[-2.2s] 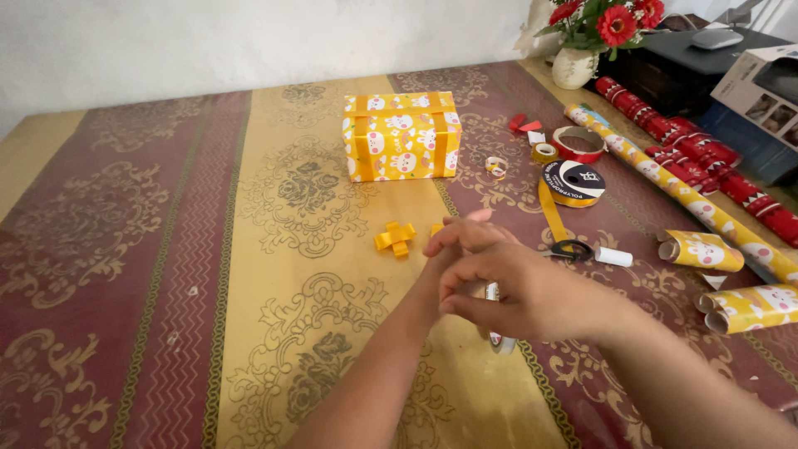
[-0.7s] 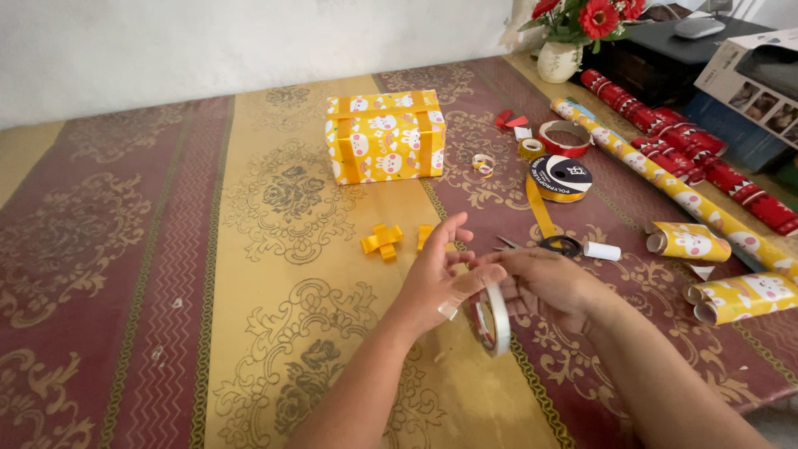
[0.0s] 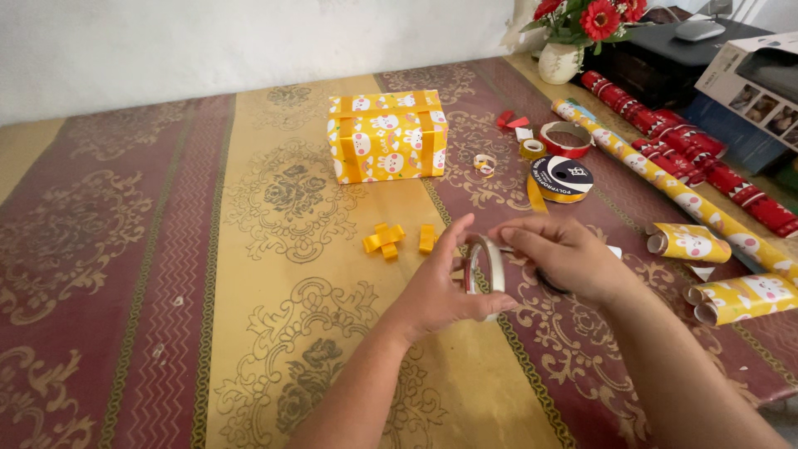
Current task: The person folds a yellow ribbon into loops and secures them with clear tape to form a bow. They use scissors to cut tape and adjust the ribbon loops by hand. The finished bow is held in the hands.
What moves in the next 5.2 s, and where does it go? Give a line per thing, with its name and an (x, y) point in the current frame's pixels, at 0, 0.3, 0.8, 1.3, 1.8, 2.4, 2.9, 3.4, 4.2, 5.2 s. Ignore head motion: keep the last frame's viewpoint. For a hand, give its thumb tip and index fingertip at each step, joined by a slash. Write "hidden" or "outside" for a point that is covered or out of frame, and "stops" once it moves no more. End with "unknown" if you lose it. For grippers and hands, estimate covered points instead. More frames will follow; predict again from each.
clear tape roll: (485, 277) (481, 276) (489, 278) (490, 288) (493, 310) (485, 306) (476, 302) (475, 307) (479, 316) (482, 318)
black-handled scissors: (546, 277) (546, 277) (546, 277) (546, 277) (546, 277) (542, 255) (548, 248) (556, 262) (531, 262) (537, 190)
left hand: (505, 305)/(469, 218) (506, 304)/(477, 223) (511, 310)/(484, 231) (507, 308)/(492, 243) (511, 306)/(494, 228) (499, 298)/(483, 222) (486, 293)/(472, 220) (486, 301)/(479, 221) (489, 309)/(487, 228) (498, 311)/(489, 227)
right hand: (512, 236)/(498, 240) (500, 245)/(500, 249) (494, 234)/(495, 237) (505, 215)/(509, 211) (503, 217)/(507, 211) (545, 260)/(536, 241) (556, 256)/(544, 241) (555, 288)/(525, 262) (528, 290)/(510, 270) (508, 208)/(512, 186)

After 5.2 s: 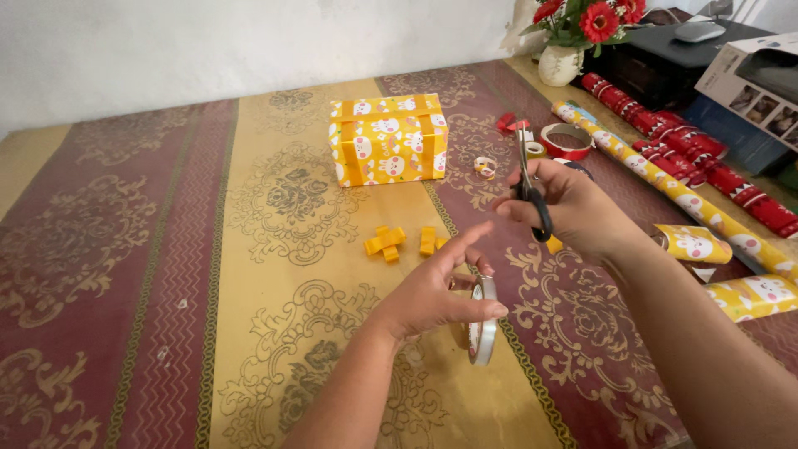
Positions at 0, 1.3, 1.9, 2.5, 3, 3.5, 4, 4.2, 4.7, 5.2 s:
clear tape roll: (481, 321) hidden hidden (501, 274) (500, 282) (500, 281) (508, 299) (507, 300) (494, 301) (497, 302)
black-handled scissors: (530, 191) (444, 273) (436, 289) (541, 186) (517, 208) (528, 197) (533, 189) (532, 189) (565, 206) (554, 260)
left hand: (496, 313)/(488, 229) (483, 219)/(482, 191) (491, 224)/(486, 194) (513, 259)/(473, 192) (515, 266)/(472, 192) (523, 282)/(487, 213) (519, 286)/(506, 223) (522, 285)/(509, 223) (508, 285)/(500, 225) (507, 284)/(505, 224)
right hand: (507, 211)/(511, 188) (444, 300)/(434, 273) (454, 291)/(432, 272) (514, 208)/(516, 176) (500, 233)/(499, 204) (506, 219)/(512, 183) (512, 212)/(521, 183) (513, 212)/(521, 185) (535, 225)/(530, 191) (545, 288)/(520, 265)

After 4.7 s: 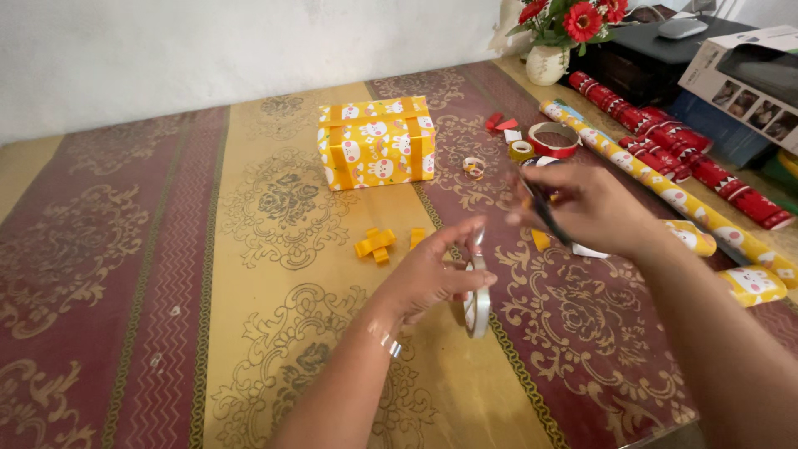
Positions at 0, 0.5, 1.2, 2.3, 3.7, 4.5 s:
clear tape roll: (476, 297) (479, 298) (480, 303) (509, 284) (509, 253) (509, 253)
black-handled scissors: (539, 202) (533, 256) (530, 256) (553, 254) stops
left hand: (491, 281)/(484, 223) (490, 280)/(488, 221) (495, 287)/(497, 228) (494, 281)/(474, 203) (460, 272)/(443, 220) (463, 275)/(455, 228)
right hand: (516, 222)/(511, 189) (529, 284)/(505, 261) (531, 278)/(510, 264) (511, 274)/(494, 246) (476, 201)/(477, 197) (455, 294)/(440, 282)

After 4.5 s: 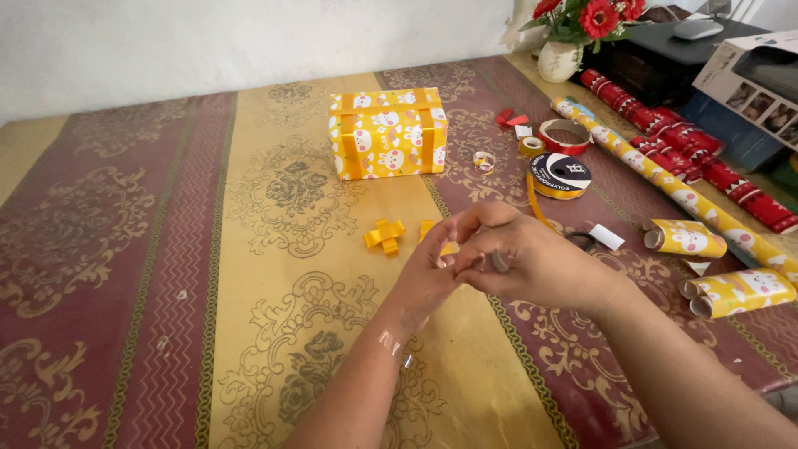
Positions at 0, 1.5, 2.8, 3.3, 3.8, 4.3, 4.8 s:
yellow ribbon loop: (384, 232) (375, 227) (335, 209) (379, 216) (423, 211) (425, 214) (430, 214)
yellow ribbon loop: (389, 246) hidden (357, 243) (419, 201) (454, 194) (455, 204) (453, 206)
left hand: (476, 265)/(467, 218) (347, 226)/(346, 213) (329, 213)/(330, 214) (370, 221)/(374, 221) (416, 216)/(418, 215) (420, 220)/(422, 221) (426, 221)/(426, 223)
right hand: (470, 282)/(456, 270) (379, 243)/(393, 228) (358, 257)/(357, 238) (440, 207)/(424, 214) (476, 205)/(462, 203) (480, 197)/(463, 205) (481, 197)/(471, 199)

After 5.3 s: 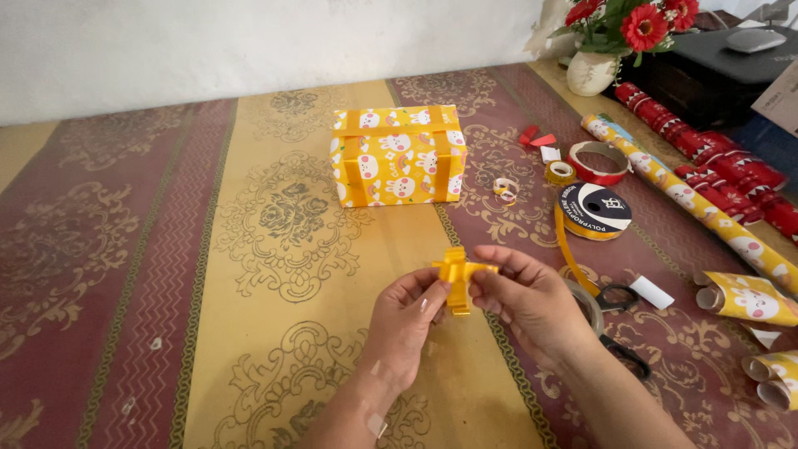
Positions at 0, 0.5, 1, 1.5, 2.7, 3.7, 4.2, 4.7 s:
yellow ribbon loop: (469, 269) (465, 267) (452, 279) (452, 274) (470, 266) (469, 269) (477, 269) (462, 262)
right hand: (490, 274)/(479, 258) (484, 280)/(484, 273) (478, 283)/(468, 272) (479, 286)/(472, 261) (482, 290)/(485, 251) (477, 281)/(471, 265) (482, 281)/(474, 277) (476, 285)/(477, 270)

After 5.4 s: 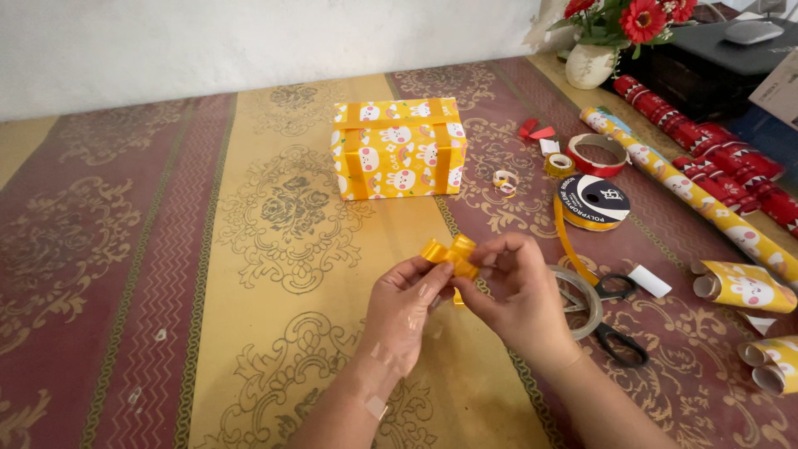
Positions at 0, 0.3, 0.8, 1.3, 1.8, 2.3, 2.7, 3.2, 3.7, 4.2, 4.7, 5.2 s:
yellow ribbon loop: (446, 258) (448, 260) (450, 264) (470, 262) (450, 257) (453, 259) (455, 261) (456, 281) (456, 279) (455, 282) (444, 282) (444, 285)
yellow ribbon loop: (463, 248) (465, 252) (469, 259) (463, 269) (467, 256) (470, 252) (479, 255) (475, 272) (472, 271) (472, 274) (466, 267) (464, 266)
left hand: (445, 265)/(448, 262) (450, 268)/(453, 263) (453, 274)/(456, 264) (429, 251)/(461, 277) (451, 269)/(450, 276) (455, 270)/(455, 271) (461, 273)/(464, 271) (467, 290)/(471, 283) (465, 284)/(470, 279) (463, 283)/(467, 283) stops
right hand: (460, 284)/(485, 251) (472, 269)/(467, 255) (469, 273)/(461, 274) (487, 287)/(486, 268) (491, 277)/(488, 253) (475, 270)/(466, 277) (482, 268)/(472, 269) (484, 285)/(475, 288) (485, 279)/(479, 282) (483, 281)/(477, 282) (469, 310)/(459, 290) (462, 320)/(458, 307)

